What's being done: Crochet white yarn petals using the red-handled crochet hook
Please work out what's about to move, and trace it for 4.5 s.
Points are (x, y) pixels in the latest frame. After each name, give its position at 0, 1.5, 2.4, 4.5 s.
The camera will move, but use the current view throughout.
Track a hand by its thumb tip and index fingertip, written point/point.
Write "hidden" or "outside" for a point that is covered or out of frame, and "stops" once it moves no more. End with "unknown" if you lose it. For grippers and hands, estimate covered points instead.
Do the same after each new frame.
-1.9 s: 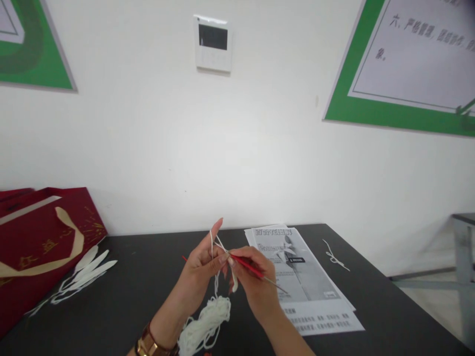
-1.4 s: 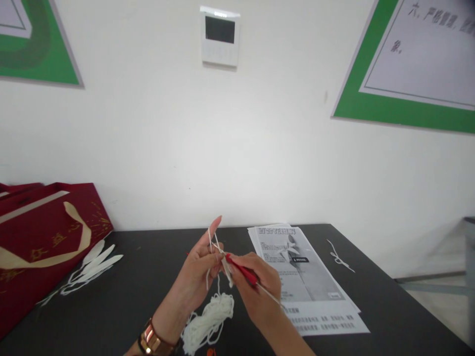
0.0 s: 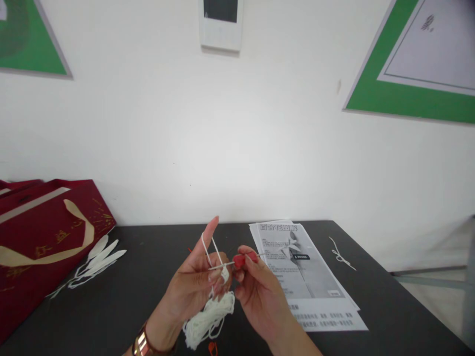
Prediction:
red-handled crochet hook: (244, 259) (254, 266) (271, 269) (248, 311)
white crocheted yarn petal: (224, 275) (232, 278) (233, 300) (235, 285)
left hand: (218, 271)/(214, 219) (225, 274)/(221, 224) (223, 296)/(231, 240) (229, 281)/(224, 226)
right hand: (249, 256)/(243, 250) (258, 265)/(251, 264) (278, 257)/(270, 268) (248, 316)/(235, 319)

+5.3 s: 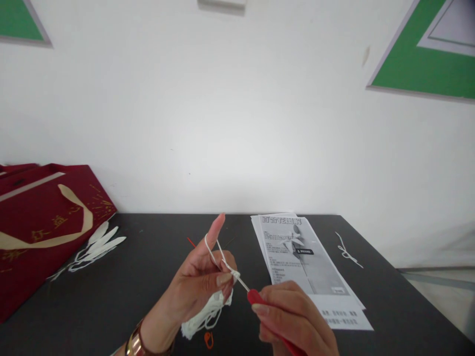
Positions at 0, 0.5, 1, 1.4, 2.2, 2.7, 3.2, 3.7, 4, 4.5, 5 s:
red-handled crochet hook: (269, 316) (307, 303) (297, 272) (275, 258) (261, 293) (275, 268) (273, 276) (269, 267) (271, 262) (267, 299) (278, 274)
white crocheted yarn petal: (232, 279) (234, 284) (235, 288) (236, 273) (233, 262) (235, 267) (233, 267) (232, 268) (235, 263) (231, 271) (230, 276)
left hand: (226, 273)/(214, 214) (227, 277)/(226, 218) (227, 281)/(228, 222) (233, 270)/(224, 217) (234, 257)/(221, 216) (231, 264)/(220, 215) (229, 264)/(218, 213) (228, 266)/(219, 213) (233, 261)/(218, 212) (228, 269)/(235, 220) (223, 272)/(233, 222)
right hand: (262, 320)/(256, 308) (299, 307)/(288, 301) (300, 265)/(292, 270) (276, 251)/(269, 254) (256, 293)/(251, 280) (272, 262)/(266, 258) (270, 272)/(266, 267) (268, 268)/(262, 263) (271, 257)/(263, 254) (260, 300)/(255, 291) (277, 277)/(272, 271)

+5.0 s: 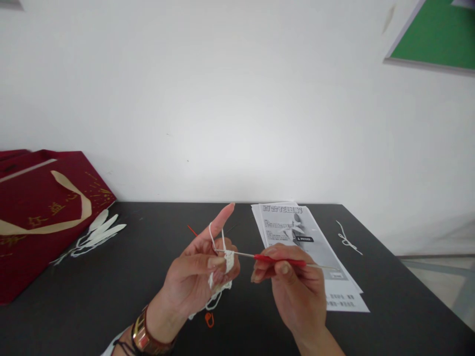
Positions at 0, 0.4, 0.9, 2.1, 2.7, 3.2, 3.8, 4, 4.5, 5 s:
red-handled crochet hook: (278, 260) (288, 258) (293, 260) (294, 255) (295, 260) (291, 251) (265, 245) (264, 246) (270, 245) (273, 244)
white crocheted yarn petal: (229, 261) (225, 262) (225, 268) (227, 278) (226, 284) (232, 288) (239, 267) (239, 267) (230, 267) (229, 268)
left hand: (221, 258)/(232, 207) (218, 259)/(230, 207) (216, 264)/(236, 212) (218, 275)/(243, 229) (215, 278)/(244, 236) (220, 289)/(239, 251) (236, 271)/(248, 236) (235, 269)/(245, 233) (226, 266)/(240, 232) (223, 270)/(240, 233)
right hand: (278, 262)/(273, 257) (288, 257)/(282, 254) (293, 263)/(288, 260) (295, 253)/(293, 254) (297, 258)/(296, 259) (291, 242)/(290, 251) (267, 235)/(266, 246) (267, 235)/(264, 245) (272, 232)/(269, 242) (275, 233)/(273, 243)

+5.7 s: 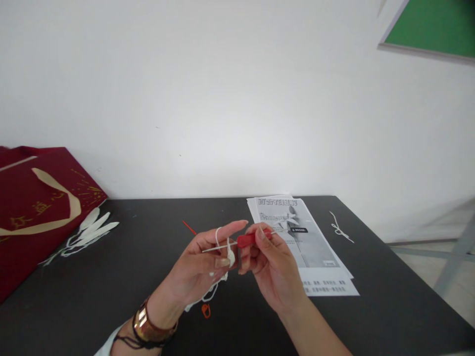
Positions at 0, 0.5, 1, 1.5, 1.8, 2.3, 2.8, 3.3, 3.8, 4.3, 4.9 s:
red-handled crochet hook: (252, 238) (255, 236) (261, 255) (236, 270) (235, 265) (245, 244) (261, 251) (275, 254) (289, 277) (266, 308) (238, 279)
white crocheted yarn petal: (230, 258) (227, 253) (227, 243) (216, 246) (216, 245) (213, 262) (214, 280) (212, 283) (215, 280) (220, 268) (225, 246)
left hand: (227, 259)/(241, 223) (224, 256)/(230, 218) (231, 245)/(229, 208) (208, 242)/(212, 201) (212, 243)/(221, 199) (206, 263)/(234, 222) (201, 276)/(240, 238) (199, 282)/(241, 241) (206, 273)/(240, 237) (211, 271)/(242, 226) (222, 248)/(212, 210)
right hand: (257, 227)/(251, 233) (259, 227)/(251, 233) (254, 255)/(250, 244) (236, 278)/(222, 267) (237, 276)/(224, 265) (252, 236)/(240, 240) (270, 240)/(257, 253) (284, 248)/(270, 254) (292, 282)/(273, 278) (258, 336)/(247, 298) (243, 290)/(225, 287)

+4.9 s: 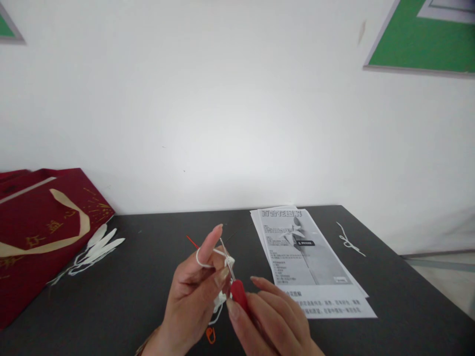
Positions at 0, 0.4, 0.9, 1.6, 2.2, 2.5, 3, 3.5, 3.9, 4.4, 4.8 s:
red-handled crochet hook: (242, 301) (244, 306) (274, 312) (289, 275) (266, 257) (263, 256) (257, 262) (257, 261) (258, 255) stops
white crocheted yarn petal: (228, 265) (225, 272) (221, 276) (221, 285) (223, 278) (225, 272) (240, 314) (236, 292) (235, 273) stops
left hand: (225, 267)/(215, 228) (222, 273)/(216, 232) (221, 277)/(220, 239) (208, 285)/(227, 244) (225, 278)/(232, 242) (221, 274)/(230, 242) (227, 300)/(219, 307) (226, 296)/(247, 248) (231, 275)/(241, 234) (237, 256)/(219, 213) (241, 259)/(233, 219)
right hand: (246, 312)/(229, 309) (245, 326)/(232, 315) (266, 316)/(254, 301) (298, 269)/(283, 274) (270, 246)/(260, 251) (266, 246)/(256, 250) (255, 243)/(252, 259) (255, 244)/(251, 257) (260, 238)/(253, 249) (264, 239)/(255, 244) (262, 241)/(253, 247)

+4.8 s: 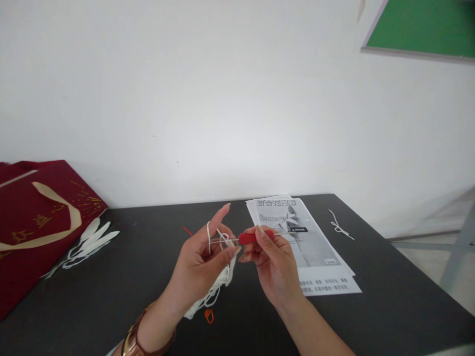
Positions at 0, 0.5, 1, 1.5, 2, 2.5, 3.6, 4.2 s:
red-handled crochet hook: (255, 237) (254, 237) (251, 237) (254, 237) (257, 246) (252, 257) (267, 248) (268, 247)
white crocheted yarn petal: (233, 256) (232, 255) (227, 254) (233, 255) (232, 256) (220, 253) (210, 253) (209, 260)
left hand: (237, 245)/(229, 207) (237, 242)/(230, 208) (227, 249)/(236, 216) (235, 239)/(223, 203) (233, 236)/(209, 203) (223, 240)/(220, 202) (212, 253)/(212, 201) (210, 265)/(210, 205)
right hand: (258, 227)/(248, 233) (258, 228)/(249, 232) (252, 227)/(244, 235) (255, 228)/(247, 233) (254, 244)/(247, 237) (246, 258)/(239, 251) (271, 248)/(263, 246) (271, 245)/(263, 244)

